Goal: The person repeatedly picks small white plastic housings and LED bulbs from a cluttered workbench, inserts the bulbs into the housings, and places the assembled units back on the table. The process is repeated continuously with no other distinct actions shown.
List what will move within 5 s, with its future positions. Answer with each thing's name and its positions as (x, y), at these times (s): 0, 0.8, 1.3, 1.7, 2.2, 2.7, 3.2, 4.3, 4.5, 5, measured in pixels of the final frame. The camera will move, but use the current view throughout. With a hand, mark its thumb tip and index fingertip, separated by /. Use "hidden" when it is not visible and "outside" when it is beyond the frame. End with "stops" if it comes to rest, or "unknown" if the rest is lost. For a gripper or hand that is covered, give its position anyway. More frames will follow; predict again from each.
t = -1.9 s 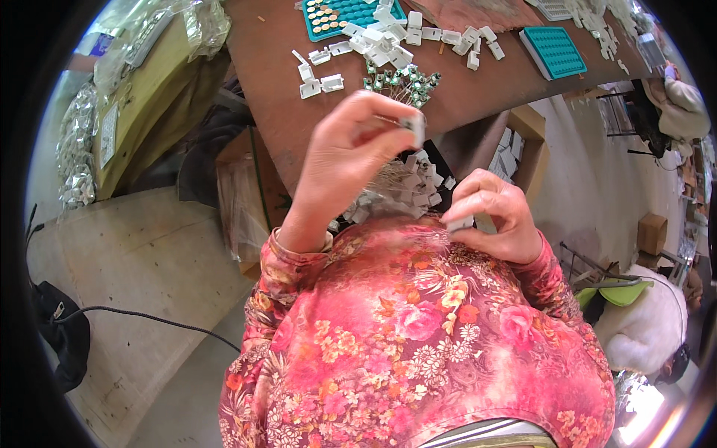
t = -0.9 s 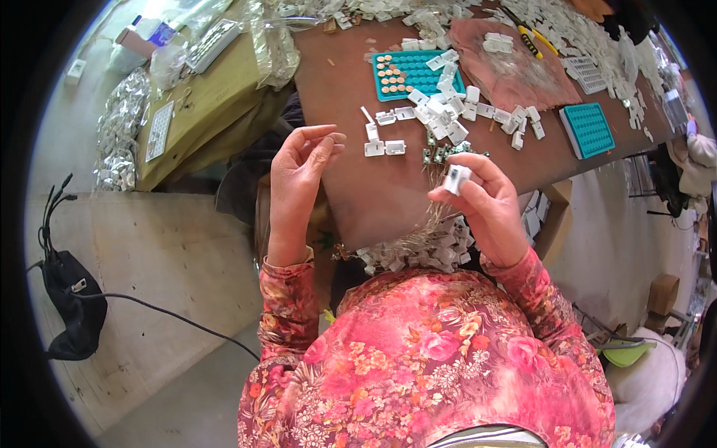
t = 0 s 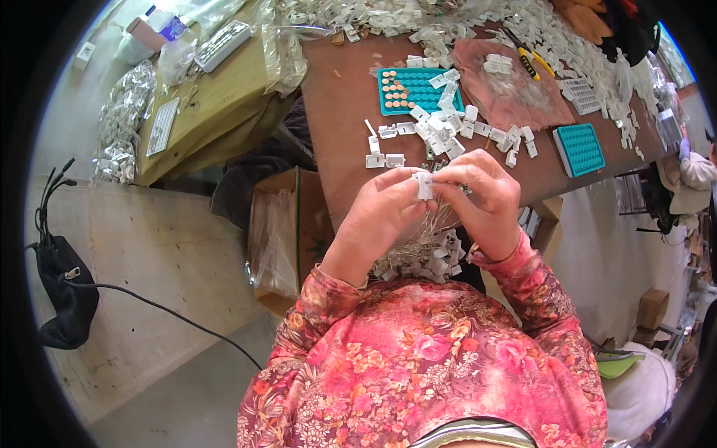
white plastic housing with LED wire: (423, 185) (420, 181) (422, 183) (420, 185) (424, 188) (484, 258) hidden hidden hidden hidden
white hinged plastic housing: hidden hidden hidden hidden hidden hidden hidden (381, 154) (385, 165) (387, 173)
small green circuit board with LED wire: hidden hidden hidden hidden hidden hidden hidden hidden (422, 173) (402, 185)
left hand: (406, 179)/(424, 170) (398, 178)/(414, 168) (405, 178)/(418, 170) (402, 178)/(417, 171) (411, 181)/(426, 177) (479, 261)/(485, 241) (435, 197)/(439, 183) (372, 163)/(377, 152) (381, 171)/(385, 162) (386, 187)/(382, 177)
right hand: (440, 186)/(435, 169) (447, 169)/(453, 165) (440, 175)/(447, 168) (440, 177)/(444, 173) (436, 186)/(439, 181) (510, 152)/(508, 145) (478, 129)/(480, 127) (426, 179)/(430, 162) (413, 182)/(415, 166) (410, 187)/(397, 168)

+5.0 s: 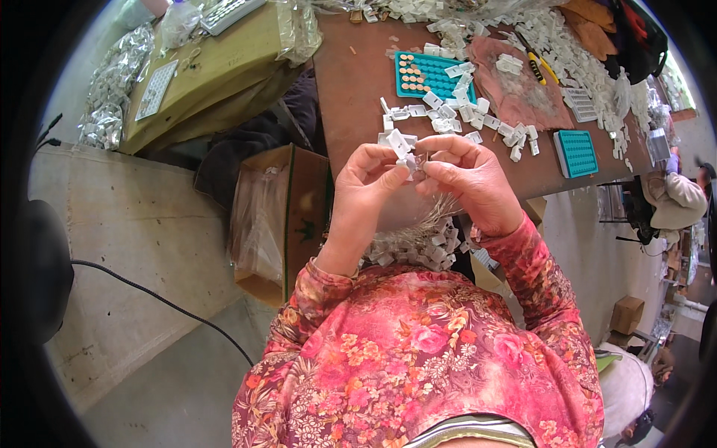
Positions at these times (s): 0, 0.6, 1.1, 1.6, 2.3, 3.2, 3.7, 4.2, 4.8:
white hinged plastic housing: (403, 151) (415, 154) (421, 167) (429, 182) (419, 166) (402, 163) (411, 138) (410, 146) (410, 144)
small green circuit board with LED wire: (421, 164) (425, 167) (429, 182) (431, 196) (418, 176) (413, 151) (411, 139) stops
left hand: (401, 165)/(397, 156) (415, 176)/(405, 162) (420, 187)/(409, 173) (422, 194)/(413, 182) (415, 182)/(407, 171) (386, 157)/(400, 162) (398, 140)/(403, 139) (397, 152)/(400, 146) (397, 147)/(397, 143)
right hand: (431, 166)/(416, 147) (434, 176)/(430, 175) (435, 191)/(436, 192) (439, 203)/(439, 201) (419, 183)/(433, 183) (411, 196)/(414, 190) (437, 72)/(434, 66) (424, 56)/(422, 50) (435, 98)/(434, 90)

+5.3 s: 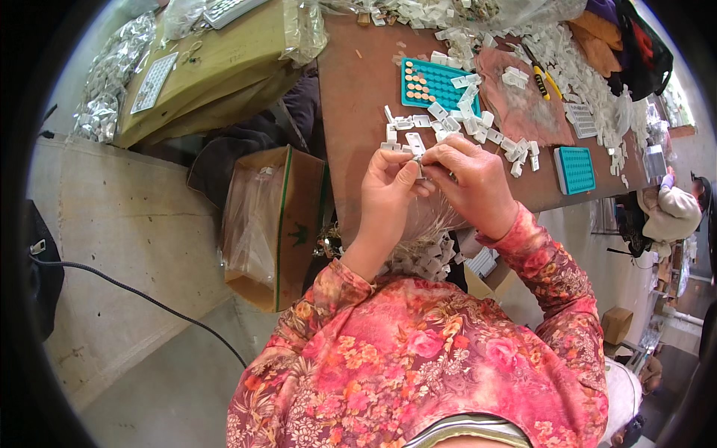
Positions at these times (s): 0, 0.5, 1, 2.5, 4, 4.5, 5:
white hinged plastic housing: (417, 153) (423, 161) (420, 161) (415, 158) (410, 152) (441, 175) (426, 176)
left hand: (412, 163)/(409, 157) (410, 162)/(412, 160) (407, 158)/(408, 158) (400, 157)/(403, 153) (396, 160)/(401, 154) (422, 174)/(434, 163) (409, 162)/(424, 159)
right hand: (429, 168)/(431, 162) (430, 166)/(425, 158) (431, 169)/(425, 162) (435, 97)/(437, 91) (424, 181)/(409, 161) (439, 165)/(440, 156) (430, 189)/(426, 165)

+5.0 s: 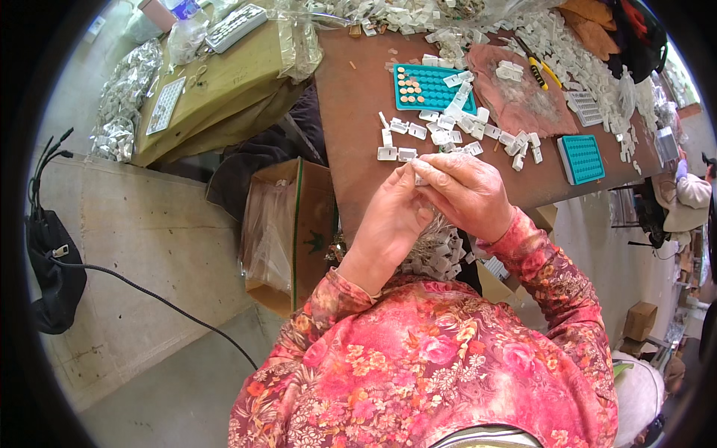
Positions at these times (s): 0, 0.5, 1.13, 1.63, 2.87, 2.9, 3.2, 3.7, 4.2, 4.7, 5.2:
small clear plastic tab: hidden hidden hidden (499, 85) (517, 89) (518, 89) (506, 101) (435, 158) (429, 163) hidden hidden
left hand: (403, 164)/(419, 159) (398, 172)/(406, 161) (405, 166)/(406, 156) (411, 172)/(412, 161) (412, 172)/(414, 166) (412, 172)/(414, 166) (411, 171)/(417, 164) (420, 172)/(426, 161) (416, 169)/(423, 157) (411, 169)/(421, 157) (427, 179)/(431, 167)
right hand: (425, 188)/(417, 164) (431, 190)/(429, 162) (494, 80)/(493, 77) (505, 89)/(503, 86) (521, 87)/(524, 97) (523, 87)/(525, 98) (512, 99)/(506, 103) (446, 155)/(440, 150) (447, 165)/(436, 158) (441, 169)/(436, 161) (443, 179)/(428, 166)

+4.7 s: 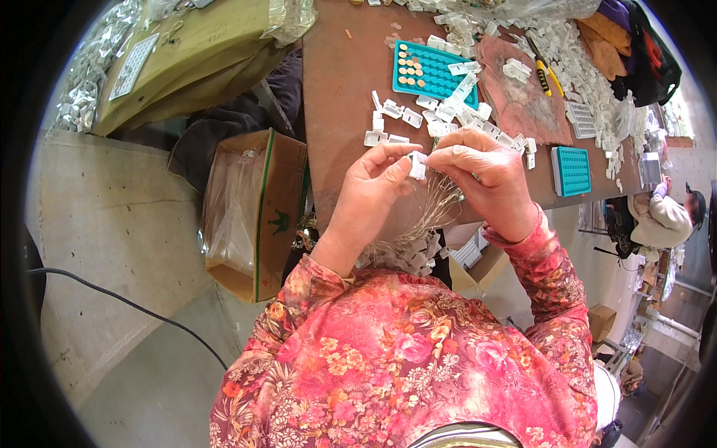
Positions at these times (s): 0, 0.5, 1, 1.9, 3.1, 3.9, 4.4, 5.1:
white hinged plastic housing: (417, 166) (424, 178) (420, 172) (362, 214) hidden hidden hidden hidden
white hinged plastic housing: (387, 139) (387, 139) (387, 139) (387, 139) (416, 157) (418, 170) (441, 185) (407, 159)
small green circuit board with LED wire: hidden hidden hidden hidden (464, 159) (438, 181) (437, 202) (403, 169)
left hand: (402, 160)/(412, 147) (418, 173)/(423, 160) (407, 165)/(419, 154) (355, 229)/(355, 204) (402, 163)/(418, 149) (427, 189)/(402, 129) (432, 209)/(426, 169) (404, 175)/(391, 162)
right hand: (439, 168)/(435, 159) (437, 177)/(424, 162) (441, 171)/(442, 163) (467, 133)/(471, 127) (476, 159)/(461, 156) (448, 174)/(433, 177) (436, 211)/(421, 189) (423, 193)/(421, 195)

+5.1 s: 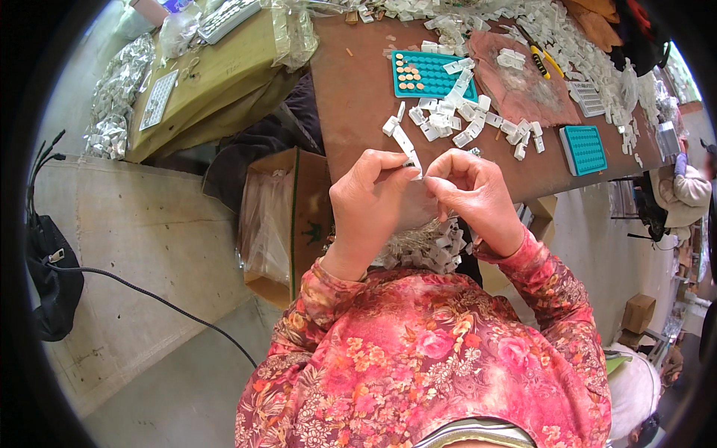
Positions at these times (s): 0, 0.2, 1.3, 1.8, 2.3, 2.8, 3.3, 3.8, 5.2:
white hinged plastic housing: (409, 153) (407, 151) (404, 121) (402, 118) (412, 121) stops
small green circuit board with LED wire: (409, 164) (406, 157) hidden hidden (417, 131) (420, 134) hidden hidden (420, 130)
left hand: (411, 169)/(397, 159) (408, 164)/(398, 159) (398, 130)/(398, 128) (395, 132)/(397, 127) (407, 133)/(405, 130) (411, 134)/(409, 132) (410, 135)/(411, 131) (404, 133)/(407, 132) (409, 132)/(409, 128)
right hand: (429, 182)/(428, 185) (426, 188)/(426, 190) (421, 84)/(428, 80) (420, 67)/(418, 61) (432, 134)/(432, 127) (434, 138)/(430, 129) (430, 135)/(429, 127) (431, 141)/(423, 130) (450, 95)/(443, 91)

